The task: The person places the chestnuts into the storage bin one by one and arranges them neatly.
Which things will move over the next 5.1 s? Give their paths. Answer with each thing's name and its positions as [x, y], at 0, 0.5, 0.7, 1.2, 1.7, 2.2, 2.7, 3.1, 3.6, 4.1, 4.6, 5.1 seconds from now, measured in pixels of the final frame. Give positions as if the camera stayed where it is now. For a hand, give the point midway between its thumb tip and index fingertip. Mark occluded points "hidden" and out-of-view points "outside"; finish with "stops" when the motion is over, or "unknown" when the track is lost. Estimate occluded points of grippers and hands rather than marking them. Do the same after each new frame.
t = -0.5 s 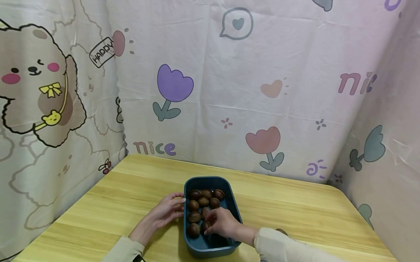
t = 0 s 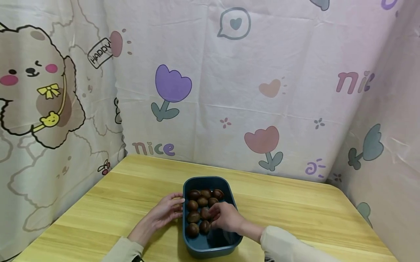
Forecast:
brown chestnut: [280, 235] [280, 235] [280, 235] [280, 235] [280, 235] [281, 230] [275, 218] [260, 212] [244, 203] [223, 207] [214, 215] [215, 221]
right hand: [205, 224] [225, 205] [240, 203] [272, 225] [280, 236] [276, 234] [270, 222] [254, 216] [237, 207] [216, 210] [207, 220] [208, 224]

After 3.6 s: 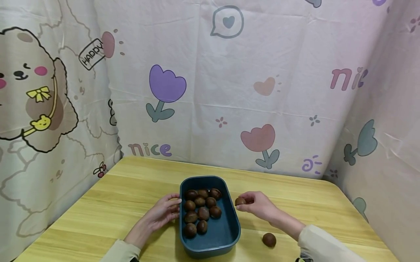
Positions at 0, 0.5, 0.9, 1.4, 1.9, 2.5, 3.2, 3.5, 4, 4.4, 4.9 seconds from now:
brown chestnut: [240, 202] [220, 206] [211, 215] [212, 221] stops
brown chestnut: [269, 239] [269, 239] [269, 239] [269, 239] [269, 239] [269, 239] [269, 239] [269, 239] [268, 239] [262, 225] [246, 207]
right hand: [234, 206] [212, 210] [204, 220] [205, 224] [208, 219] [237, 206] [264, 238] [267, 244] [265, 244] [258, 230] [240, 212]

